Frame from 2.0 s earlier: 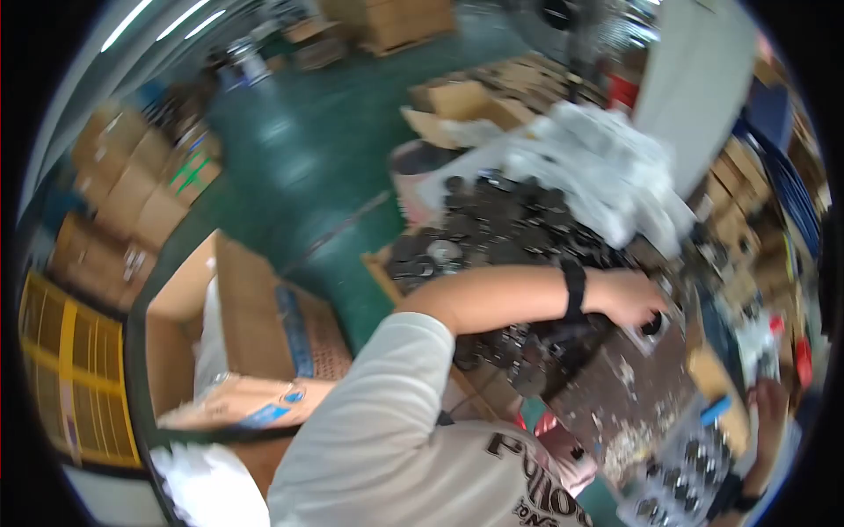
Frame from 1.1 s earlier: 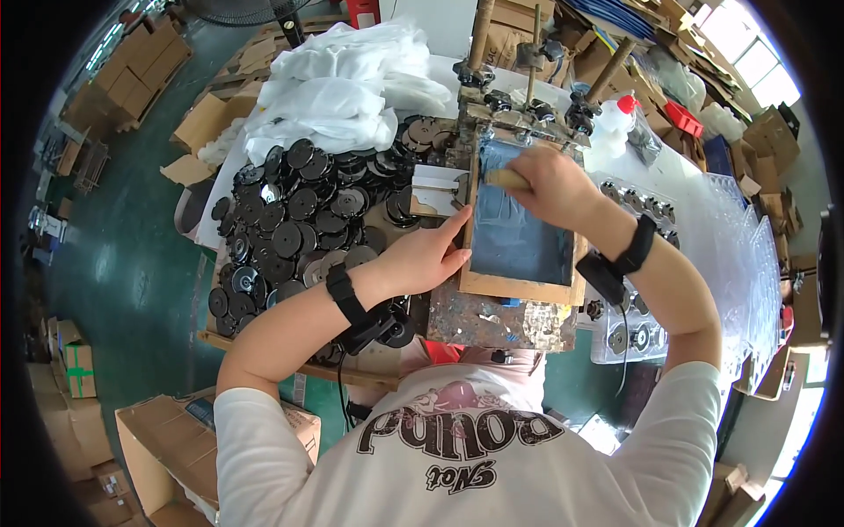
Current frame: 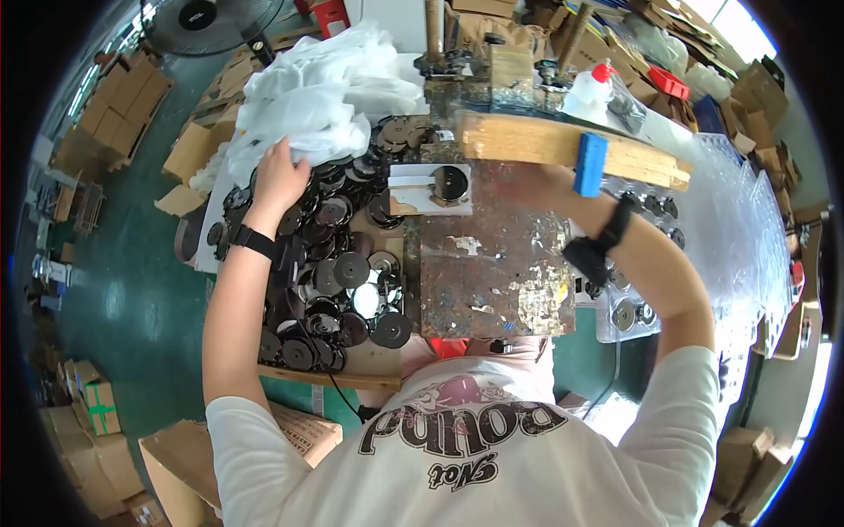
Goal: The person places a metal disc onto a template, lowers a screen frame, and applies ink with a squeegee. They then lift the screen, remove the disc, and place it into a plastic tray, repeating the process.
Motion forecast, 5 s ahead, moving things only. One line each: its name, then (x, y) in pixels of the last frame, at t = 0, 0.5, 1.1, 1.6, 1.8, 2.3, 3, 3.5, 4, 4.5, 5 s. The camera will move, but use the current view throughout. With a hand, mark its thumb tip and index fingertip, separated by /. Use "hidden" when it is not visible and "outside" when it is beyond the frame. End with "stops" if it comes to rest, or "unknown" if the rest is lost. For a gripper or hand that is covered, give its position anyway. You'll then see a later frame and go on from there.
wooden screen printing frame: (561, 136) (561, 136) (561, 136) (561, 136) (561, 136) (550, 155) (503, 203) (518, 196) (566, 138) stops
wooden squeegee: (510, 74) (510, 74) (510, 74) (510, 74) (510, 74) (510, 74) (486, 170) (514, 101) (506, 71) stops
dark metal disc: (451, 183) (588, 226) (676, 265) hidden hidden hidden hidden hidden hidden hidden hidden
dark metal disc: hidden (286, 172) (283, 186) (449, 171) (461, 179) (447, 179) (447, 179) (447, 179) (447, 179) (463, 181) (667, 245)
left hand: (303, 157)/(284, 137) (280, 177)/(275, 153) (286, 178)/(283, 167) (446, 177)/(448, 152) (456, 178)/(461, 153) (429, 187)/(446, 154) (451, 238)/(441, 196) (458, 221)/(460, 180) (387, 175)/(386, 149) (343, 233)/(340, 218) (326, 219)/(332, 194)
right hand: (491, 191)/(495, 162) (487, 187)/(494, 178) (675, 254)/(679, 248) (644, 172)/(644, 156) (632, 130)/(628, 117) (616, 127)/(605, 122) (499, 184)/(496, 168) (550, 105)/(548, 85) (529, 182)/(527, 156) (455, 193)/(460, 173) (647, 251)/(650, 236)

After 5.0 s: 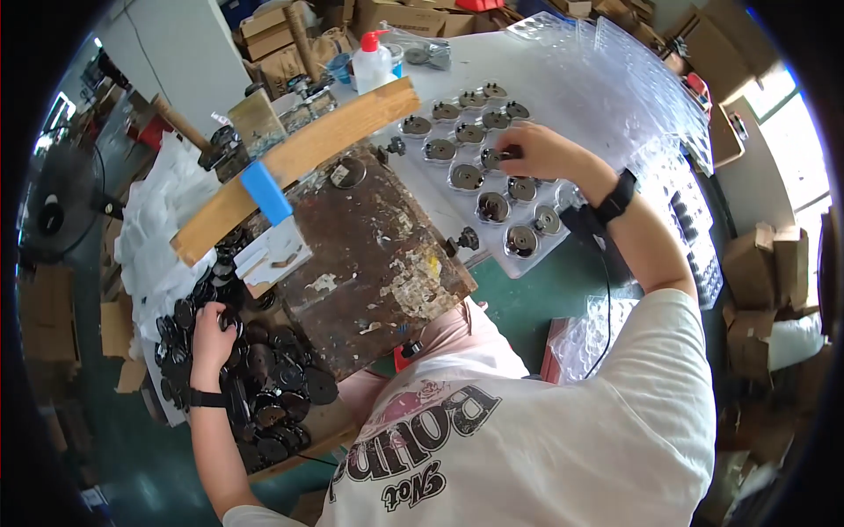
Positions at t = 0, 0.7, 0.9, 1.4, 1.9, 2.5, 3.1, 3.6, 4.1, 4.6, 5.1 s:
wooden screen printing frame: (295, 158) (295, 158) (295, 158) (295, 158) (285, 161) (296, 234) (314, 236) (319, 234) (321, 232) (302, 208) (287, 161)
wooden squeegee: (257, 121) (257, 121) (257, 121) (257, 121) (257, 121) (267, 143) (288, 215) (272, 198) (289, 219) (257, 122) (257, 122)
dark metal disc: (510, 154) (553, 182) (558, 201) hidden hidden hidden hidden hidden hidden hidden hidden
dark metal disc: (228, 320) (259, 250) (281, 242) (283, 245) (259, 253) stops
left hand: (229, 330)/(220, 307) (258, 249)/(254, 225) (281, 237)/(278, 218) (283, 254)/(290, 227) (243, 238)/(231, 204) (291, 275)/(276, 247) (314, 293)/(293, 260) (313, 292)/(293, 261) (310, 295)/(291, 260) (264, 266)/(260, 232) (227, 257)/(223, 220)
right hand: (506, 170)/(502, 154) (550, 191)/(546, 178) (551, 195)/(548, 181) (541, 194)/(538, 181) (523, 145)/(518, 130) (298, 123)/(279, 103) (315, 216)/(293, 205) (297, 197)/(278, 185) (314, 212)/(292, 202) (382, 85)/(372, 64) (320, 218)/(299, 206)

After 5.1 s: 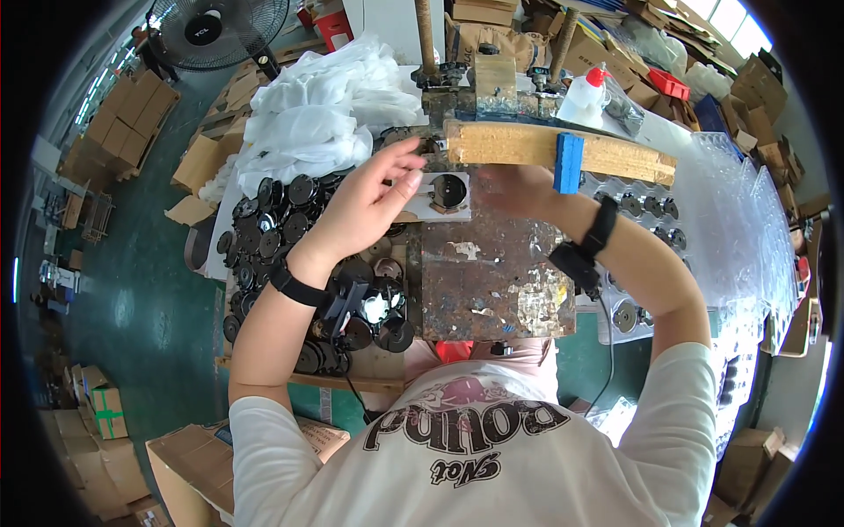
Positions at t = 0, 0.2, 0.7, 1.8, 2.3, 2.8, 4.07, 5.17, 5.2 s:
dark metal disc: (448, 190) (434, 190) (491, 187) (684, 299) (684, 299) (684, 299) hidden hidden hidden
dark metal disc: hidden hidden hidden (351, 199) (355, 194) (333, 203) (371, 220) (399, 223) (397, 227)
clear plastic tray: hidden hidden hidden (762, 261) (762, 261) (754, 244) (651, 239) (636, 252) (635, 254)
left hand: (414, 175)/(419, 142) (382, 214)/(371, 182) (395, 226)/(383, 197) (343, 200)/(340, 192) (347, 196)/(345, 186) (329, 208)/(324, 199) (363, 226)/(360, 214) (390, 228)/(390, 216) (390, 226)/(392, 215)
right hand: (492, 195)/(475, 173) (432, 203)/(432, 177) (488, 196)/(486, 181) (693, 285)/(701, 276) (725, 271)/(733, 261) (765, 231)/(779, 224) (655, 316)/(656, 303) (584, 221)/(582, 193) (584, 223)/(580, 195)

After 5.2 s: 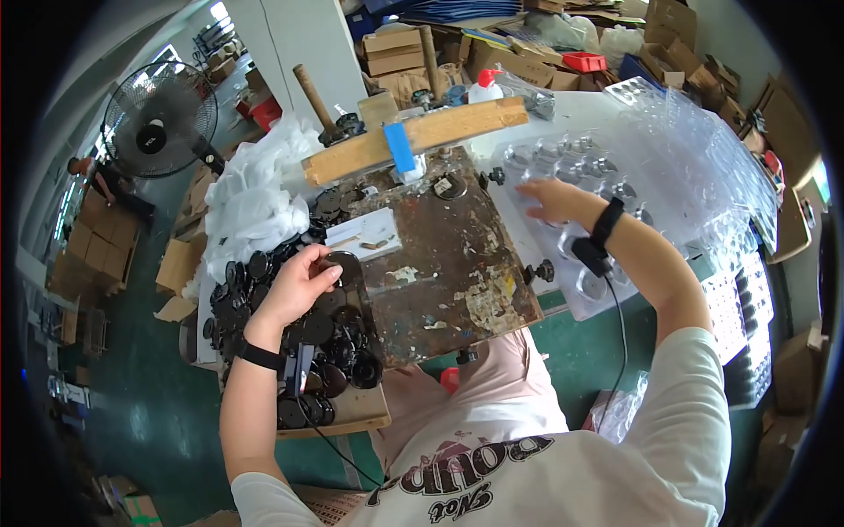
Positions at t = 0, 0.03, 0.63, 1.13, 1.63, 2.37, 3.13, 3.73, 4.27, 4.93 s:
wooden screen printing frame: (414, 138) (414, 138) (414, 138) (414, 138) (414, 138) (414, 138) (415, 219) (416, 227) (408, 200) (404, 148)
wooden squeegee: (378, 111) (378, 111) (378, 111) (378, 111) (378, 111) (378, 111) (378, 151) (377, 227) (360, 129) (360, 129)
dark metal disc: (340, 269) (339, 273) (362, 231) (378, 232) (374, 234) (369, 232) hidden hidden hidden (379, 233)
clear plastic tray: (584, 221) (584, 224) (562, 215) stops
left hand: (336, 276)/(335, 266) (335, 274)/(335, 265) (359, 228)/(360, 218) (381, 235)/(375, 217) (373, 244)/(372, 221) (351, 236)/(350, 212) (375, 270)/(371, 239) (389, 289)/(372, 250) (358, 251)/(355, 214) (303, 321)/(298, 305)
right hand: (525, 215)/(515, 191) (525, 218)/(514, 194) (531, 232)/(516, 205) (531, 230)/(514, 205) unknown

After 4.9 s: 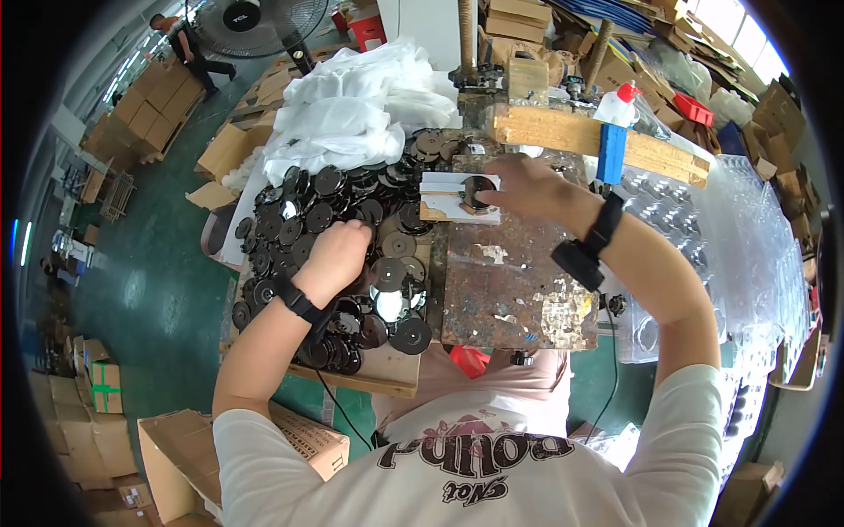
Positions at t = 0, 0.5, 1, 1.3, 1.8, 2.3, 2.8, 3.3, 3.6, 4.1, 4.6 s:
wooden screen printing frame: (593, 138) (593, 138) (593, 138) (593, 138) (593, 138) (539, 211) (531, 212) (580, 160) (587, 140) stops
wooden squeegee: (529, 82) (529, 82) (529, 82) (529, 82) (529, 82) (529, 82) (514, 210) (537, 87) stops
dark metal disc: (479, 192) (518, 187) (621, 182) stops
dark metal disc: hidden (369, 208) (426, 198) (474, 193) (478, 193) (537, 189) (597, 188) (653, 189) stops
left hand: (359, 249)/(359, 230) (360, 208)/(356, 200) (430, 201)/(435, 171) (479, 195)/(485, 167) (472, 197)/(484, 175) (476, 232)/(472, 188) (476, 253)/(473, 206) (479, 173)/(491, 122) (424, 134)/(428, 112) (430, 129)/(428, 131) (387, 120)/(391, 113)
right hand: (487, 195)/(495, 181) (512, 197)/(516, 184) (626, 171)/(630, 170) (640, 163)/(636, 148) (660, 117)/(639, 121) (561, 142)/(556, 115) (530, 222)/(527, 203) (639, 129)/(635, 115) (575, 215)/(573, 190) (458, 204)/(466, 191) (573, 186)/(577, 176)

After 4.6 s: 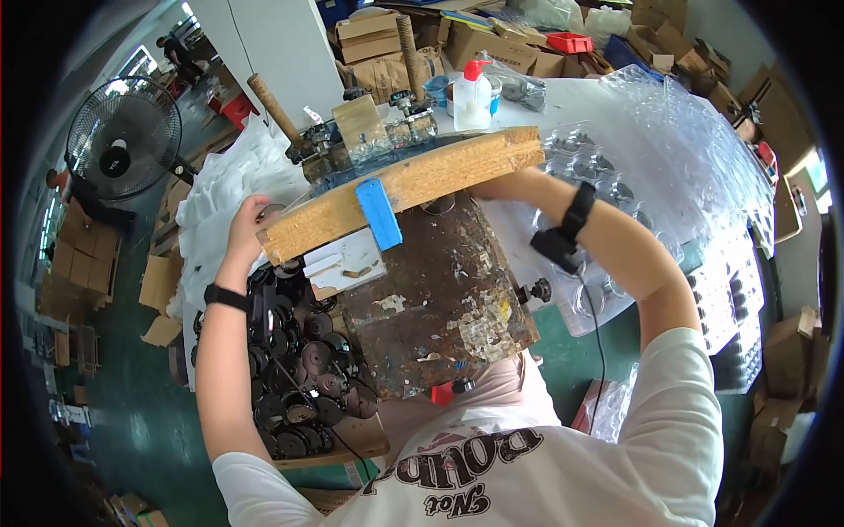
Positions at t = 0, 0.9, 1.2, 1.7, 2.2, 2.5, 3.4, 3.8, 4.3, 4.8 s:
wooden screen printing frame: (398, 178) (398, 178) (398, 178) (402, 254) (405, 252) (408, 237) (406, 176) stops
wooden squeegee: (361, 128) (361, 128) (361, 128) (381, 169) (381, 263) (369, 129) stops
dark metal disc: (270, 215) (372, 243) (367, 247) hidden hidden hidden hidden hidden (586, 138) hidden
dark metal disc: hidden hidden hidden hidden hidden hidden hidden hidden (281, 212) (368, 242)
left hand: (269, 210)/(271, 201) (372, 249)/(371, 222) (361, 253)/(366, 222) (384, 301)/(361, 256) (389, 306)/(365, 258) (364, 287)/(355, 238) (324, 220)/(324, 202) (320, 205)/(322, 189) (287, 220)/(292, 208) (372, 242)/(374, 223)
right hand: (466, 186)/(469, 174) (485, 117)/(486, 109) (476, 96)/(469, 106) (397, 174)/(390, 153) (411, 262)/(404, 246) (439, 123)/(430, 103) (355, 263)/(354, 240) (470, 191)/(449, 175) (581, 130)/(583, 131) (522, 129)/(517, 121)

